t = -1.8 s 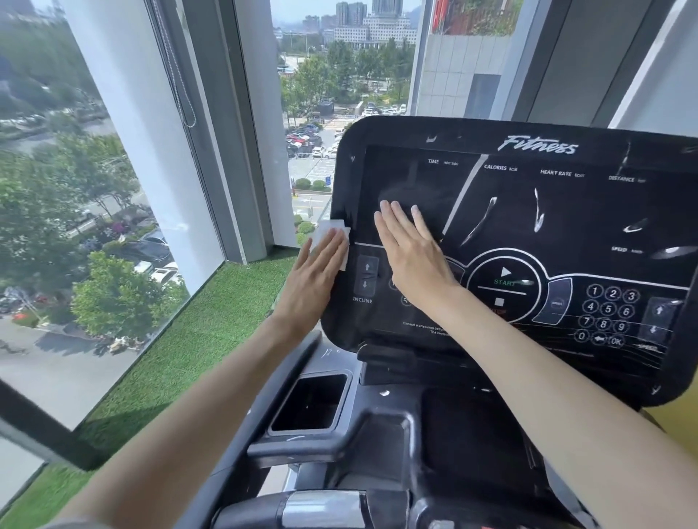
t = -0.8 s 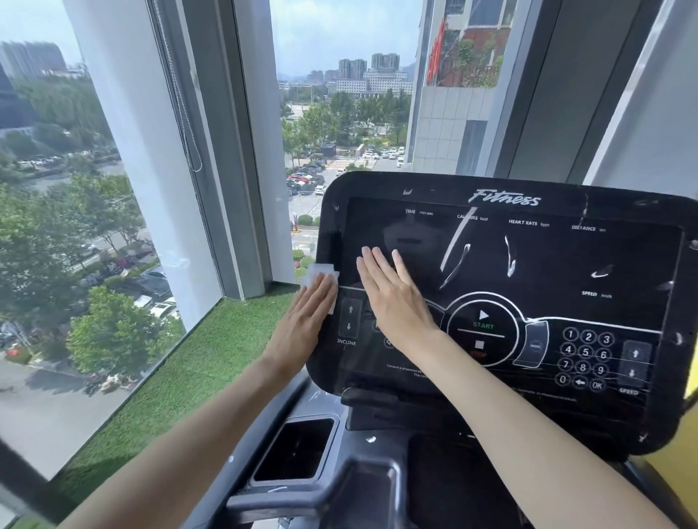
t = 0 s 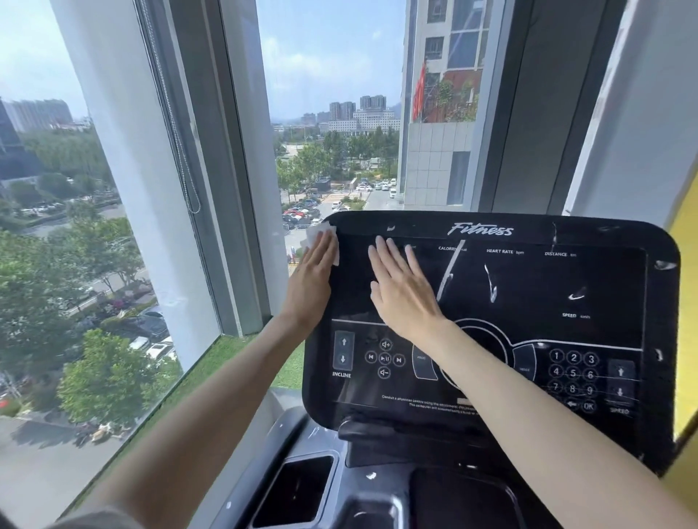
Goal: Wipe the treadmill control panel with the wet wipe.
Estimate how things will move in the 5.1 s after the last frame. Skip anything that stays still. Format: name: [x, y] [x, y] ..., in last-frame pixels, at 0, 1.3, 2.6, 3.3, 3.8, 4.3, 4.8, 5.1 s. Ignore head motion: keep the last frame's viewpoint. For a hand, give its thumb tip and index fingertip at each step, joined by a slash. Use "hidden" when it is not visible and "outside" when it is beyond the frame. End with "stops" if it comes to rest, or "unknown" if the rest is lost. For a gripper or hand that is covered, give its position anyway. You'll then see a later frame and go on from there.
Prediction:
white wet wipe: [322, 240] [356, 226] [363, 231] [381, 219] [447, 226] [406, 218] [464, 223] [489, 230]
left hand: [309, 275]/[329, 233] [351, 254]/[362, 217] [357, 273]/[370, 227] [380, 254]/[387, 204] [428, 255]/[458, 219] [403, 254]/[418, 209] [447, 253]/[476, 213] [467, 262]/[505, 224]
right hand: [375, 284]/[374, 245] [379, 282]/[384, 252] [460, 266]/[467, 228] [470, 263]/[478, 213] [490, 262]/[493, 203] [495, 259]/[487, 201] [536, 270]/[539, 212] [539, 275]/[540, 215]

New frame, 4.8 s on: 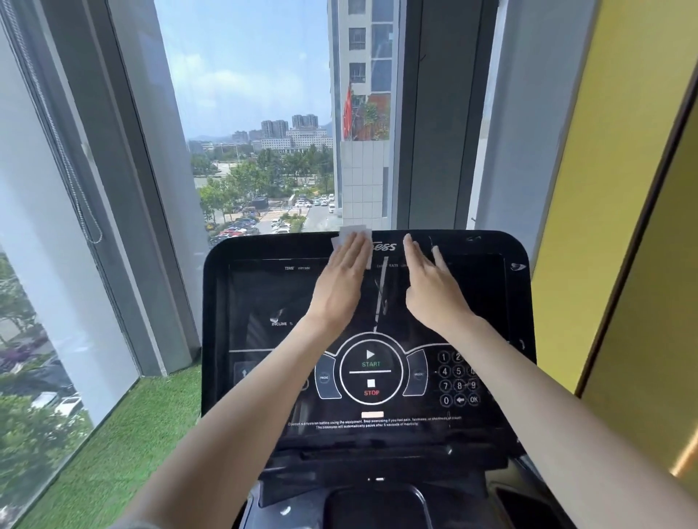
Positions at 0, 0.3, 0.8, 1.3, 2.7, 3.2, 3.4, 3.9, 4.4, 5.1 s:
white wet wipe: [352, 241] [375, 246] [346, 239] [420, 261] [396, 216] [449, 247] [426, 246] [410, 234] [480, 243] [481, 238]
left hand: [339, 271]/[361, 232] [359, 278]/[387, 240] [341, 273]/[354, 225] [405, 274]/[434, 255] [387, 244]/[397, 209] [430, 280]/[452, 240] [415, 286]/[432, 239] [399, 278]/[412, 227] [465, 269]/[484, 239] [451, 269]/[482, 230]
right hand: [418, 280]/[413, 228] [421, 285]/[414, 231] [422, 287]/[417, 231] [455, 290]/[460, 231] [492, 285]/[481, 256] [489, 282]/[493, 247] [491, 286]/[494, 252] [496, 285]/[494, 249] [507, 280]/[496, 244] [546, 277]/[519, 251]

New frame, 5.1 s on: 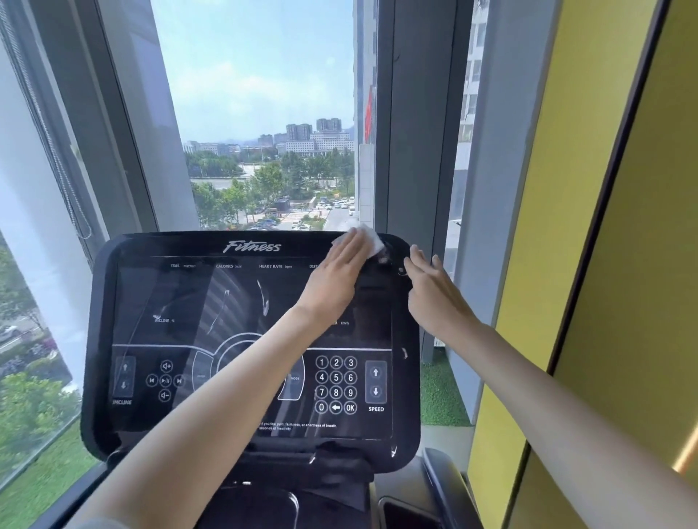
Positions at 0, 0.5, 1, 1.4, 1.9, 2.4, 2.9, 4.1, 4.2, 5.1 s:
white wet wipe: [365, 241] [388, 250] [395, 241] [401, 282] [387, 243] [404, 299] [412, 325] [406, 338] [406, 345] [410, 407]
left hand: [333, 272]/[366, 233] [358, 273]/[397, 249] [358, 262]/[400, 235] [370, 292]/[409, 281] [351, 271]/[389, 243] [375, 314]/[409, 302] [379, 334]/[416, 327] [399, 370]/[405, 346] [400, 377]/[405, 352] [389, 429]/[409, 411]
right hand: [428, 283]/[409, 256] [433, 284]/[409, 247] [438, 347]/[414, 314] [433, 348]/[414, 317] [431, 348]/[415, 317] [444, 388]/[417, 352] [439, 424]/[412, 392] [435, 425]/[415, 411] [431, 429]/[411, 414] [453, 441]/[438, 401]

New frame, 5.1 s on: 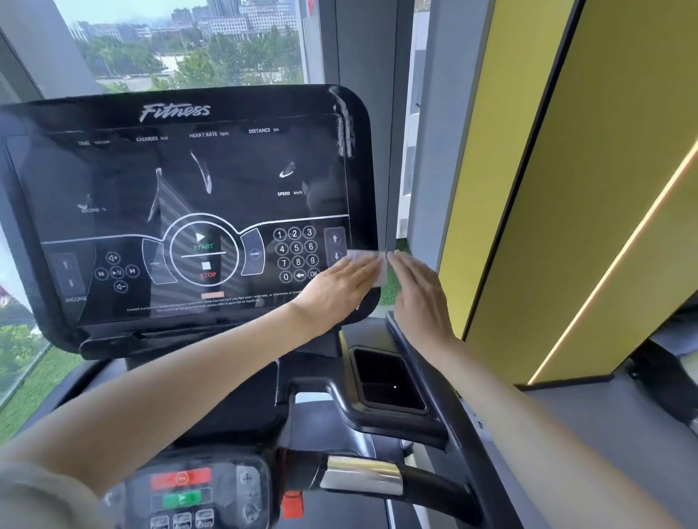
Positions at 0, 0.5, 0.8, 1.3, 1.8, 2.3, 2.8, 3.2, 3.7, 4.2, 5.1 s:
white wet wipe: [370, 266] [358, 308] [349, 312] [359, 312] [366, 286] [357, 301] [363, 313] [373, 247] [366, 141] [269, 78] [119, 211]
left hand: [352, 287]/[370, 271] [329, 327]/[356, 314] [318, 313]/[346, 315] [324, 305]/[346, 309] [334, 280]/[342, 294] [320, 295]/[338, 310] [326, 303]/[353, 310] [334, 243]/[368, 243] [330, 155]/[369, 135] [268, 114]/[285, 83] [98, 224]/[128, 211]
right hand: [408, 288]/[395, 257] [398, 320]/[383, 286] [397, 320]/[381, 302] [400, 322]/[385, 293] [400, 315]/[386, 289] [396, 309]/[381, 291] [398, 315]/[384, 289] [399, 286]/[386, 255] [379, 218]/[369, 180] [336, 180]/[323, 134] [131, 215]/[127, 191]

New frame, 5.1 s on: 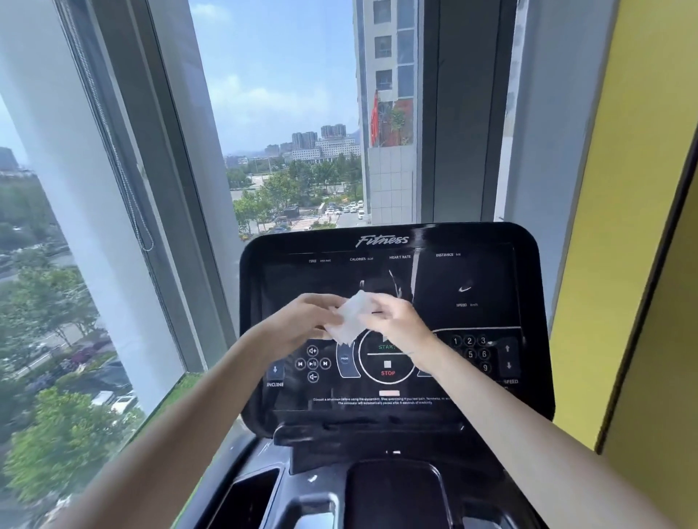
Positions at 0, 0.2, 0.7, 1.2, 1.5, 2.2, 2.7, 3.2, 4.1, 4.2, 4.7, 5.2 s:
white wet wipe: [352, 316] [367, 328] [442, 395] [463, 296] [463, 280] [479, 297] [456, 250] [487, 248] [517, 317] [501, 287] [462, 297] [475, 320]
left hand: [342, 326]/[359, 316] [357, 330]/[359, 313] [438, 390]/[437, 390] [451, 296]/[460, 275] [444, 290]/[456, 283] [445, 309]/[474, 299] [437, 277]/[462, 259] [462, 260]/[484, 250] [486, 311]/[508, 311] [470, 298]/[499, 287] [432, 321]/[465, 299] [433, 331]/[471, 318]
right hand: [359, 319]/[356, 300] [372, 331]/[373, 324] [464, 394]/[458, 389] [512, 346]/[498, 332] [520, 333]/[507, 311] [523, 332]/[514, 296] [525, 341]/[516, 300] [530, 335]/[519, 291] [542, 320]/[558, 267] [545, 322]/[558, 267] [534, 329]/[541, 272] [531, 328]/[535, 274]

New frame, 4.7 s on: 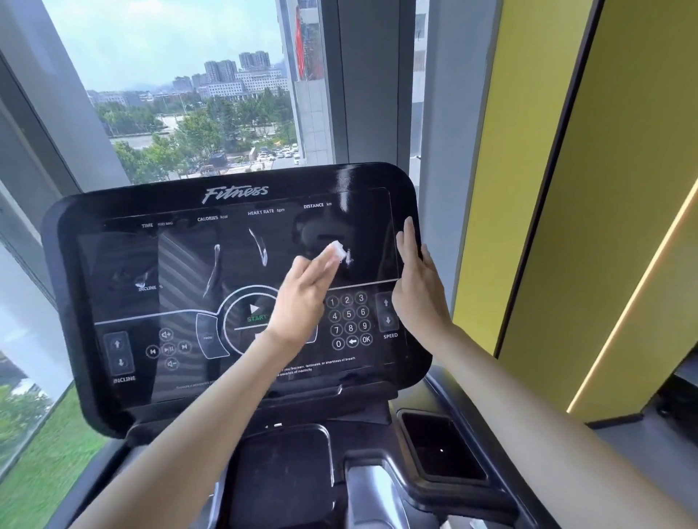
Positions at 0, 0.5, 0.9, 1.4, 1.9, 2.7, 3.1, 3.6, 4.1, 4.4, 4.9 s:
white wet wipe: [335, 253] [351, 277] [283, 255] [307, 251] [254, 212] [190, 216] [87, 231] [87, 237] [164, 300] [183, 313] [193, 319]
left hand: [303, 284]/[339, 255] [308, 294]/[346, 276] [246, 295]/[290, 258] [270, 263]/[303, 245] [228, 252]/[255, 212] [197, 266]/[197, 214] [101, 291]/[88, 226] [95, 293]/[88, 230] [158, 318]/[154, 276] [184, 334]/[189, 304] [159, 324]/[161, 305]
right hand: [410, 280]/[412, 219] [407, 279]/[406, 221] [383, 281]/[361, 238] [352, 289]/[332, 245] [357, 286]/[334, 244] [319, 278]/[295, 230] [285, 283]/[259, 233] [263, 289]/[232, 245] [181, 297]/[185, 284] [193, 314]/[196, 293] [211, 326]/[205, 296]

